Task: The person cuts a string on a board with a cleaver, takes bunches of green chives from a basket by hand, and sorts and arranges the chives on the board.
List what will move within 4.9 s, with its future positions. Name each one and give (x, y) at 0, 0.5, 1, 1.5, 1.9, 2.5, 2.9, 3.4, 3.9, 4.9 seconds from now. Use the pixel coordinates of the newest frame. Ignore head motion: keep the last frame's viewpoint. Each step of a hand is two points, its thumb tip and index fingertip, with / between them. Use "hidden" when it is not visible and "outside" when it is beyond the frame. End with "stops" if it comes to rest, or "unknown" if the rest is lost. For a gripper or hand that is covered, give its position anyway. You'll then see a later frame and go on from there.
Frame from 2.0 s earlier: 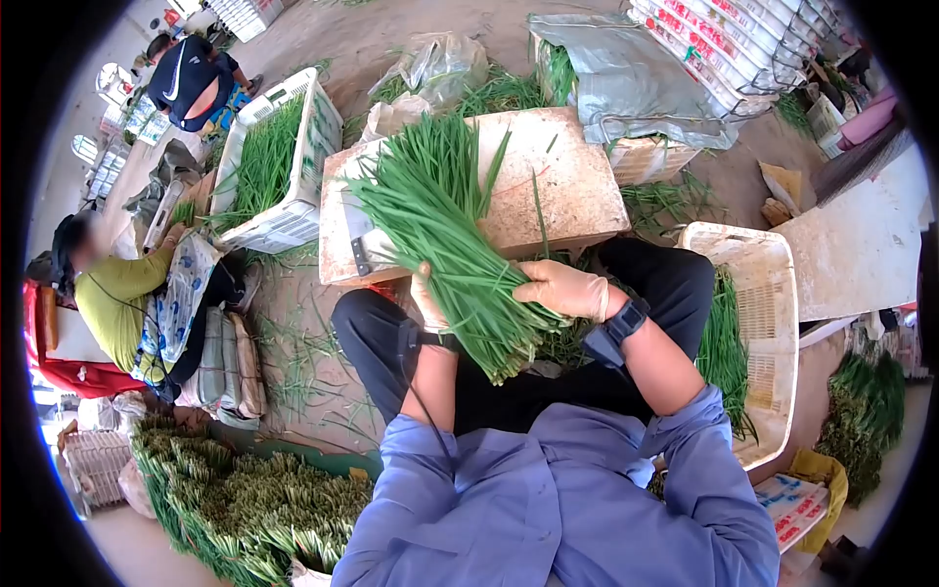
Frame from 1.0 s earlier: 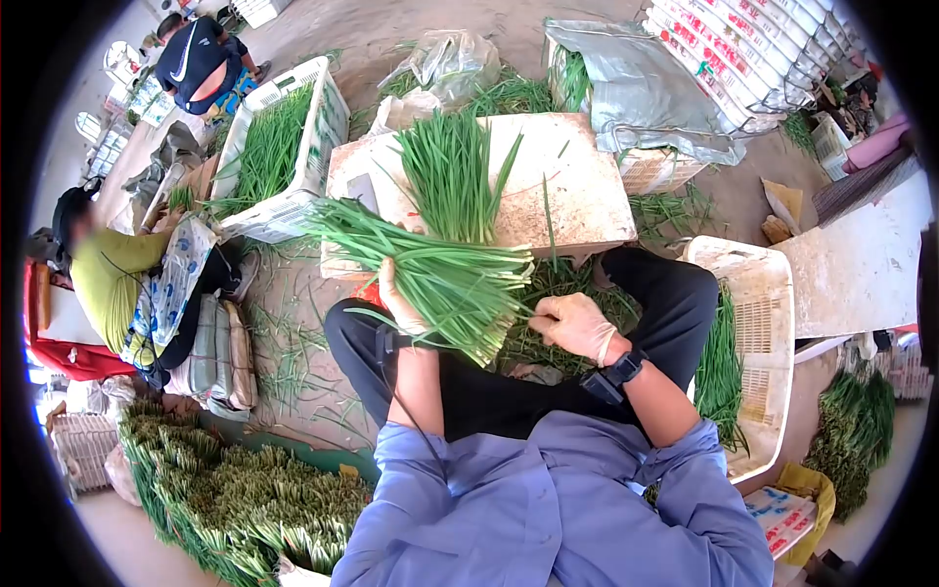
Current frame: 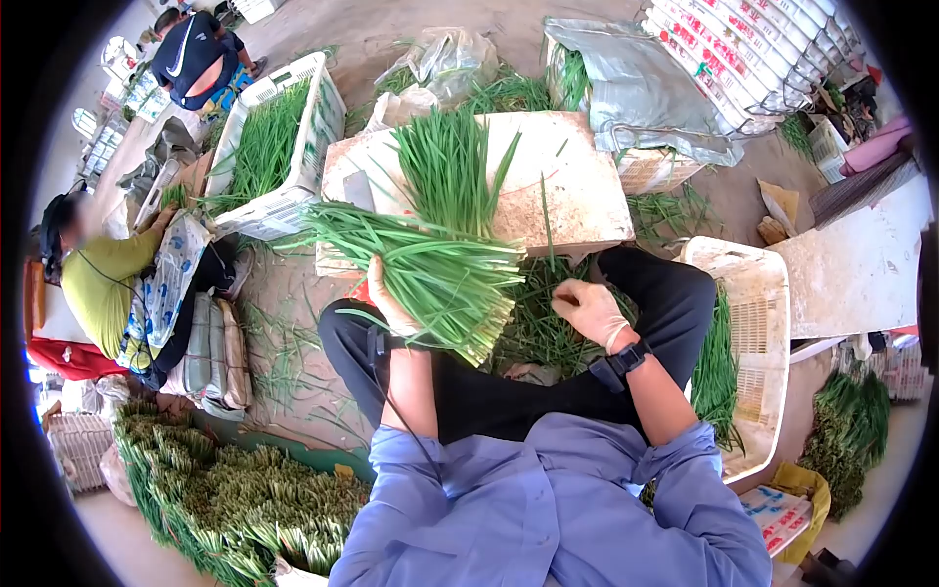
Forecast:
left hand: (376, 258)/(400, 227) (374, 262)/(403, 228) (385, 261)/(414, 225) (374, 262)/(398, 232) (378, 264)/(405, 231) (393, 258)/(418, 225) (399, 266)/(437, 236) (414, 261)/(443, 249) (385, 262)/(435, 228) (389, 255)/(430, 227)
right hand: (555, 307)/(556, 301) (535, 299)/(540, 309) (516, 286)/(532, 277) (551, 311)/(565, 308) (527, 314)/(541, 313) (529, 290)/(541, 271) (507, 280)/(503, 279) (501, 294)/(523, 286) (528, 285)/(541, 257) outside/(554, 18)

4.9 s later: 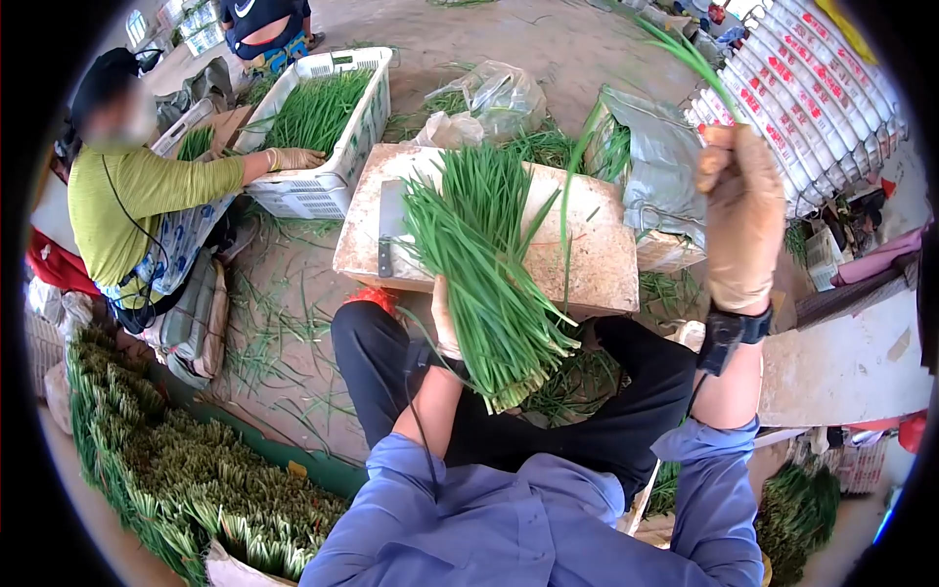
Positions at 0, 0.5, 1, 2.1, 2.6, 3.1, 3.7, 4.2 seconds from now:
bunch of green chives: (481, 293) (473, 296) (481, 296) (463, 293) (467, 289) (461, 291) (455, 282) (446, 278)
left hand: (439, 273)/(483, 258) (432, 270)/(481, 255) (453, 273)/(491, 260) (444, 269)/(474, 251) (445, 264)/(472, 245) (446, 265)/(469, 245) (443, 260)/(454, 241) (429, 257)/(447, 235)
right hand: (733, 134)/(699, 141) (544, 339)/(558, 355) (525, 324)/(542, 297) (522, 379)/(525, 376) (525, 360)/(520, 344) (525, 368)/(528, 365) (494, 373)/(507, 362) (570, 373)/(575, 375)

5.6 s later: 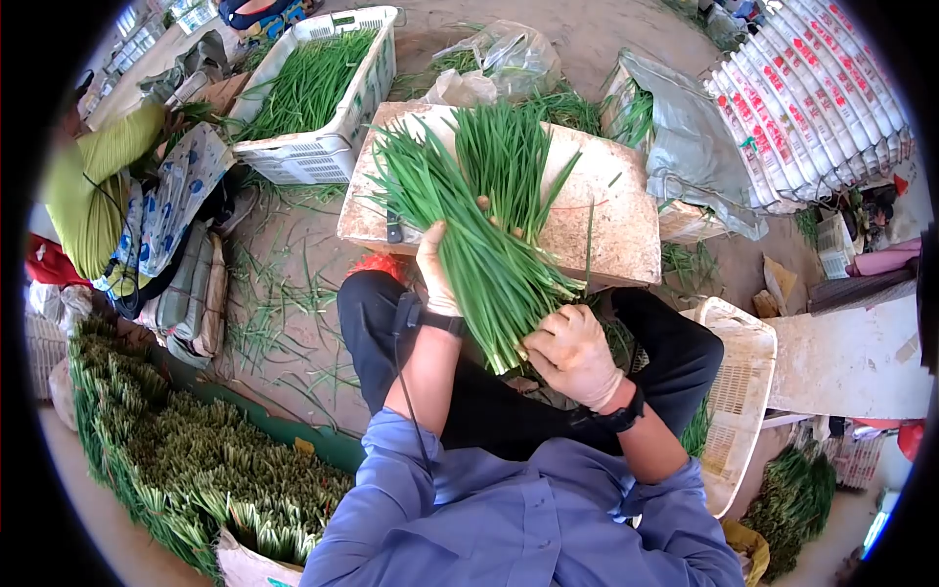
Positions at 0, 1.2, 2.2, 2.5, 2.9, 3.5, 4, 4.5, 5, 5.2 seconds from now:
bunch of green chives: (472, 252) (484, 263) (477, 262) (487, 265) (480, 263) (498, 264) (494, 261) (489, 261) (514, 248) (521, 246)
left hand: (439, 221)/(481, 199) (435, 218)/(472, 192) (428, 218)/(455, 189) (444, 219)/(484, 190) (442, 224)/(475, 195) (455, 227)/(497, 194) (456, 224)/(499, 198) (443, 222)/(482, 195) (499, 228)/(531, 224) (506, 227)/(536, 228)
right hand: (532, 353)/(534, 348) (594, 332)/(586, 353) (622, 347)/(624, 350) (526, 364)/(525, 323) (599, 346)/(607, 347) (567, 285)/(557, 289) (568, 301)/(566, 289) (590, 362)/(594, 360) (525, 337)/(547, 249) (535, 308)/(551, 253)

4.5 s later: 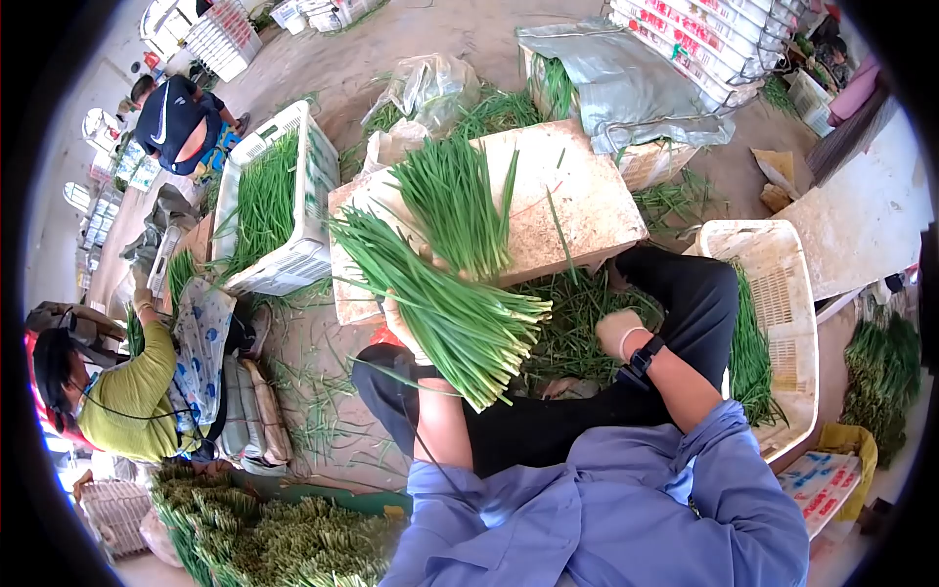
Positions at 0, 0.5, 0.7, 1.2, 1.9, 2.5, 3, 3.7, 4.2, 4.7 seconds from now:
bunch of green chives: (445, 305) (463, 284) (470, 278) (450, 304) (473, 267) (548, 260) (578, 261) (619, 249) (634, 234) (625, 240)
left hand: (391, 292)/(414, 253) (441, 273)/(473, 253) (449, 268)/(480, 253) (413, 274)/(425, 250) (483, 266)/(483, 255) (493, 246)/(508, 228) (569, 288)/(559, 268) (528, 278)/(533, 281) (555, 316)/(554, 312) (584, 330)/(579, 332)
right hand: (606, 344)/(610, 339) (499, 360)/(497, 269) (500, 330)/(505, 269) (592, 278)/(574, 299) (507, 374)/(516, 284) (566, 295)/(540, 286) (600, 280)/(562, 278) (644, 259)/(594, 252) (653, 249)/(610, 241) (644, 251)/(599, 245)

